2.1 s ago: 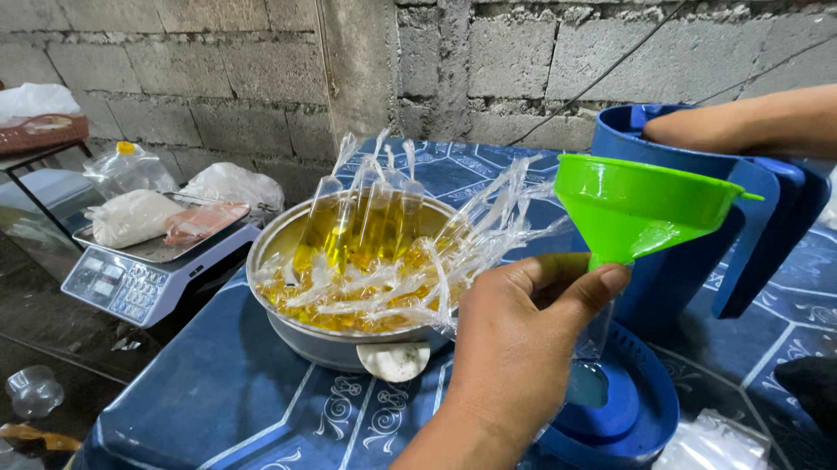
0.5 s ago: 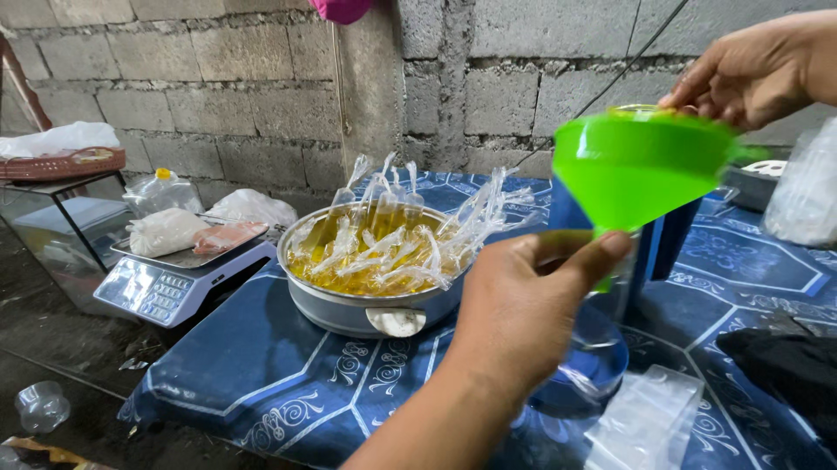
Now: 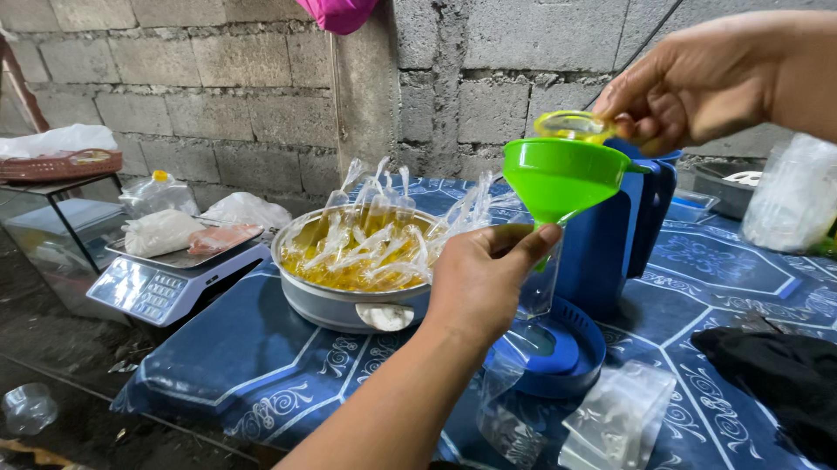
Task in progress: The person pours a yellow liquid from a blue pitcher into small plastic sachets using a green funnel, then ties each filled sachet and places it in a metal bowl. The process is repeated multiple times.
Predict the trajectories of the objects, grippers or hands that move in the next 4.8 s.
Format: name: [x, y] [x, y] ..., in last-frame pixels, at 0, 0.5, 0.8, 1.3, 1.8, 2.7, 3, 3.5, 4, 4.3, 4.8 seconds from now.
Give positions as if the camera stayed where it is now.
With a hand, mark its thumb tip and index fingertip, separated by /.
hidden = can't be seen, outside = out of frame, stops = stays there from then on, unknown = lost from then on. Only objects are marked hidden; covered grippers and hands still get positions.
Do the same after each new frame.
small yellow translucent measuring cup: [573, 128] [559, 96] [578, 37] [554, 71] hidden hidden hidden hidden hidden hidden [531, 380]
narrow clear plastic sachet: [521, 339] [511, 341] [491, 363] [460, 425] [473, 429] [478, 431] [478, 433] [480, 434] [482, 438] [484, 447] [488, 447]
left hand: [555, 233]/[548, 243] [533, 231]/[531, 228] [517, 222]/[515, 211] [485, 287]/[491, 283] [494, 322]/[501, 316] [493, 329]/[495, 315] [495, 328]/[496, 316] [495, 332]/[497, 321] [499, 337]/[503, 324] [501, 345]/[505, 328] [517, 356]/[515, 340]
right hand: [603, 104]/[609, 123] [605, 69]/[606, 76] [648, 15]/[629, 18] [666, 58]/[657, 50] [644, 101]/[659, 96] [593, 171]/[615, 170] [589, 184]/[612, 180] [596, 188]/[613, 192] [587, 195]/[606, 193] [561, 192]/[560, 179] [552, 274]/[516, 146]

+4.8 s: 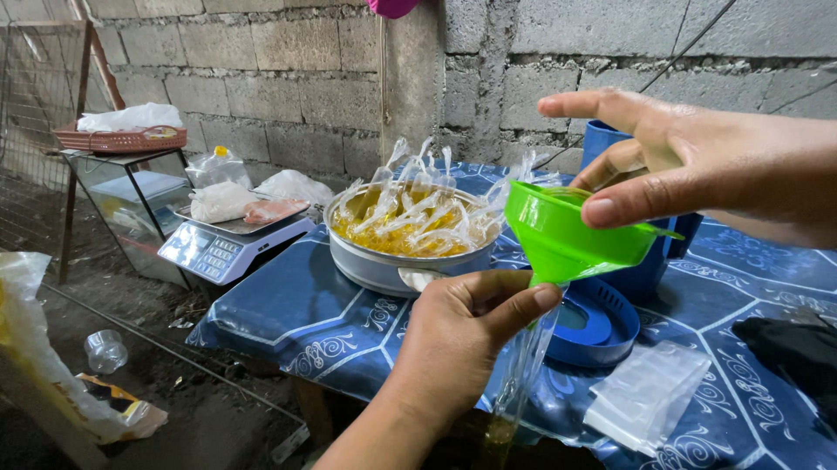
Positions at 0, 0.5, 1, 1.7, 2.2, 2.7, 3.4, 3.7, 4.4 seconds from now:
green plastic funnel: hidden [599, 199] [579, 280] [616, 300] stops
small yellow translucent measuring cup: [577, 233] [582, 263] [586, 281] [618, 318] stops
narrow clear plastic sachet: [518, 379] [510, 379] [499, 360] [542, 338] [563, 331] [582, 335] [556, 326] [558, 332] [559, 336]
black cloth: [793, 359] [793, 359] [793, 359] [802, 368] [787, 377] [790, 378] [798, 384] stops
left hand: [551, 298]/[548, 291] [543, 295]/[541, 294] [534, 267]/[535, 269] [582, 228]/[576, 233] [604, 217]/[600, 219] [626, 191]/[629, 202] [581, 171]/[585, 180] [585, 193]/[589, 200] [609, 211]/[589, 197]
right hand: [589, 222]/[562, 114] [602, 160]/[609, 113] [568, 286]/[614, 228] [807, 378]/[807, 372] [749, 343]/[772, 337] [619, 215]/[569, 216] [543, 313]/[535, 334] [537, 356]/[538, 379] [615, 220]/[582, 239]

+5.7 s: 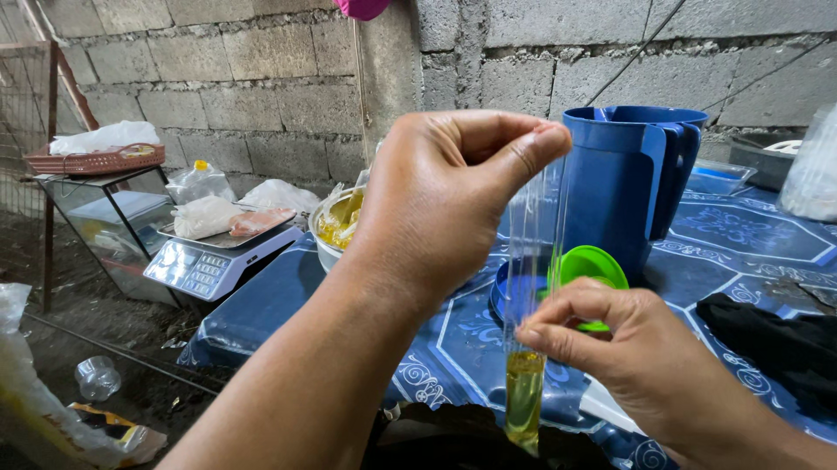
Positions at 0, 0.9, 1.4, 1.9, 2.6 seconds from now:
narrow clear plastic sachet: [532, 294] [533, 287] [514, 307] [543, 269] [580, 310]
left hand: [564, 143]/[564, 141] [553, 121]/[556, 120] [600, 139]/[547, 162] [524, 141]/[557, 175] [586, 182]/[617, 221]
right hand: [535, 339]/[535, 344] [530, 307]/[524, 333] [554, 203]/[528, 204] [588, 132]/[551, 150] [617, 115]/[619, 127]

